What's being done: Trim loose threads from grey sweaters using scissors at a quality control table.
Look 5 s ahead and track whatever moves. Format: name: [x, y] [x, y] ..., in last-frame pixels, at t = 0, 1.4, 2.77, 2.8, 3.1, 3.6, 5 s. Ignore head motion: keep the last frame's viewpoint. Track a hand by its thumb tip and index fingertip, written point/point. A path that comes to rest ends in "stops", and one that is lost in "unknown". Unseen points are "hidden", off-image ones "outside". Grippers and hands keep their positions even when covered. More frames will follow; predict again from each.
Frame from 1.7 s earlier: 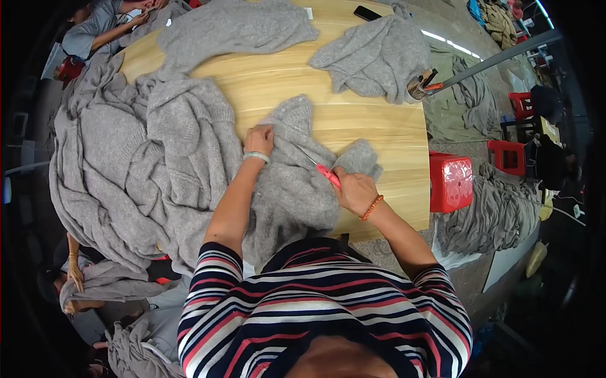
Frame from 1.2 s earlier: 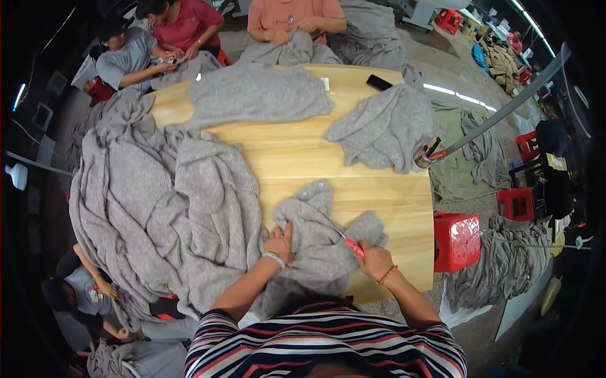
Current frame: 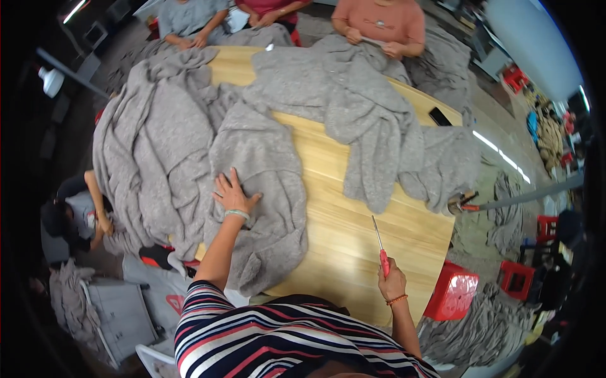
red-handled scissors: [383, 255] [360, 248] [386, 269] [387, 269] [383, 267] [383, 262] [380, 261]
grey knit sweater: [262, 194] [327, 219] [351, 210] [349, 208] [342, 204] stops
left hand: [257, 193]/[235, 168] [249, 249]/[243, 235] [337, 248]/[347, 234] [338, 248]/[348, 234] [335, 254]/[344, 240] [334, 254]/[339, 243] [333, 252]/[336, 244]
right hand: [382, 269]/[386, 260] [361, 261]/[366, 254] [381, 279]/[390, 272] [381, 279]/[390, 271] [375, 278]/[386, 274] [378, 276]/[387, 271] [382, 276]/[386, 270]

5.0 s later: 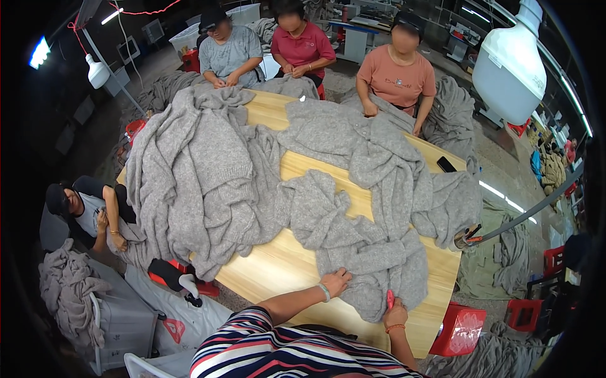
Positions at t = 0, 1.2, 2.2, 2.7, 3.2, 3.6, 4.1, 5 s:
red-handled scissors: [389, 295] [390, 293] [391, 293] [391, 292] [380, 294] [372, 292] [377, 294] [301, 166]
left hand: [345, 285]/[349, 278] [346, 285]/[349, 278] [347, 286]/[351, 278] [346, 285]/[351, 276] [333, 283]/[338, 274] [324, 283]/[329, 273] [313, 285]/[319, 270] [144, 178]/[138, 180]
right hand: [391, 308]/[394, 303] [392, 307]/[395, 301] [392, 306]/[395, 300] [392, 305]/[395, 299] [381, 308]/[384, 301] [373, 307]/[378, 299] [375, 307]/[381, 300] [293, 176]/[299, 180]

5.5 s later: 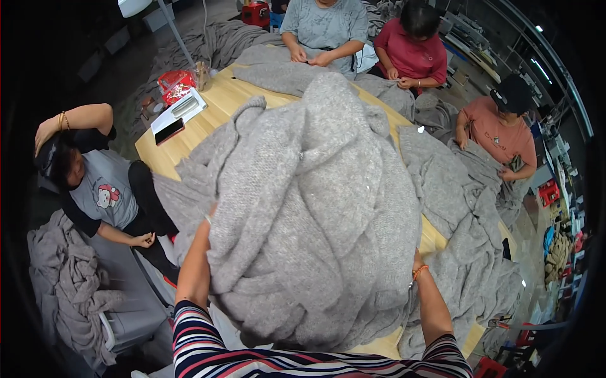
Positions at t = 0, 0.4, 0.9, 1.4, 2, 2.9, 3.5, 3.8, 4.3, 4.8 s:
red-handled scissors: hidden hidden hidden hidden [439, 274] [446, 345] [434, 336] [434, 336] [450, 343] [466, 357]
grey knit sweater: [440, 319] [440, 319] [440, 319] [440, 319] [440, 319] [440, 319] [440, 319] [440, 319] [440, 319] [445, 336]
pile of grey sweaters: [308, 217] [316, 231] [315, 224] [318, 222] stops
left hand: [244, 211]/[233, 202] [256, 224]/[248, 221] [259, 213]/[242, 199] [258, 209]/[241, 198] [222, 163]/[197, 151] [424, 370]/outside unknown
right hand: [406, 244]/[397, 241] [400, 248]/[390, 248] [335, 206]/[327, 209] [357, 202]/[349, 202] [429, 283]/[431, 282] [437, 353]/[437, 361] [425, 349]/[431, 345] [426, 352]/[430, 349] [441, 356]/[443, 353] [458, 366]/[459, 364]

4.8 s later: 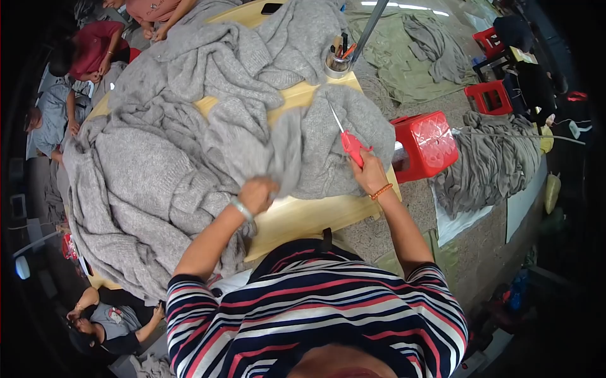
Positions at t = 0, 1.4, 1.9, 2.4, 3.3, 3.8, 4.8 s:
red-handled scissors: [348, 141] [284, 183] [303, 159] [319, 148] [326, 153] [322, 149] [322, 149]
left hand: [269, 198]/[272, 193] [278, 220]/[274, 207] [243, 212]/[243, 205] [211, 204]/[185, 191] [222, 202]/[196, 191] [219, 199]/[193, 188] [243, 218]/[221, 195]
right hand: [351, 160]/[354, 155] [288, 221]/[291, 216] [296, 190]/[299, 187] [321, 169]/[322, 156] [327, 174]/[328, 165] [329, 171]/[330, 164] [323, 171]/[330, 169]

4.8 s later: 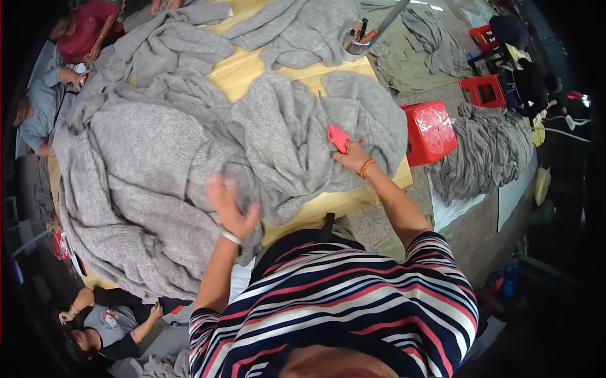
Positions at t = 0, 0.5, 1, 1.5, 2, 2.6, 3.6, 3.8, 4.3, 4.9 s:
red-handled scissors: [334, 132] [365, 161] [355, 150] [329, 111] [334, 141] [408, 125] [335, 171] [346, 173] [343, 165] [324, 163]
grey knit sweater: [312, 132] [312, 150] [318, 147] [318, 159] [305, 163] [313, 168] [304, 145] stops
left hand: [258, 204]/[236, 179] [247, 202]/[250, 191] [300, 149]/[297, 121] [294, 204]/[294, 191] [298, 207]/[286, 185] [307, 160]/[309, 147] [294, 175]/[294, 158] [290, 177]/[293, 169] [292, 158]/[291, 147] [67, 259]/[66, 250]
right hand: [335, 155]/[341, 153] [356, 186]/[361, 182] [358, 168]/[363, 164] [319, 137]/[326, 135] [326, 168]/[324, 158] [384, 162]/[382, 153] [343, 175]/[343, 170] [361, 183]/[363, 176] [353, 180]/[361, 171] [339, 171]/[332, 161]

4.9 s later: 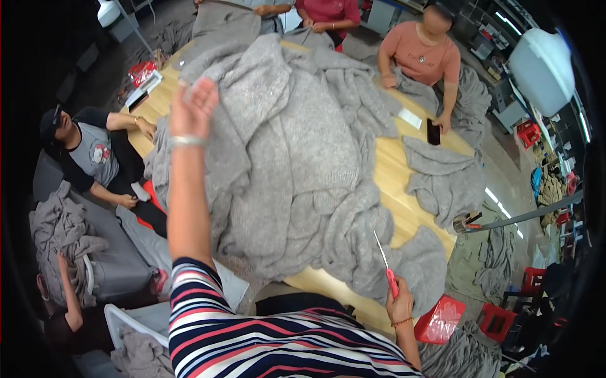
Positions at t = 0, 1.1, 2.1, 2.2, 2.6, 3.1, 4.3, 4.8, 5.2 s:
red-handled scissors: [390, 276] [379, 313] [374, 320] [377, 321] [376, 325] [384, 320] [404, 315] [418, 311] [416, 310]
grey knit sweater: [383, 255] [383, 255] [388, 261] [390, 258] [391, 264] [391, 264] [398, 261] [461, 168] [447, 153]
left hand: [199, 91]/[198, 85] [360, 277]/[380, 265] [369, 268]/[371, 265] [366, 275]/[372, 269] [360, 281]/[368, 278] [365, 277]/[371, 272] [368, 277]/[381, 261] [447, 134]/[448, 125] [432, 139]/[432, 128]
right hand: [393, 288]/[395, 280] [378, 327]/[384, 328] [375, 335]/[379, 333] [375, 336]/[380, 334] [374, 338]/[379, 337] [383, 334]/[387, 333] [404, 330]/[408, 327] [415, 325]/[419, 321] [412, 323]/[417, 319]

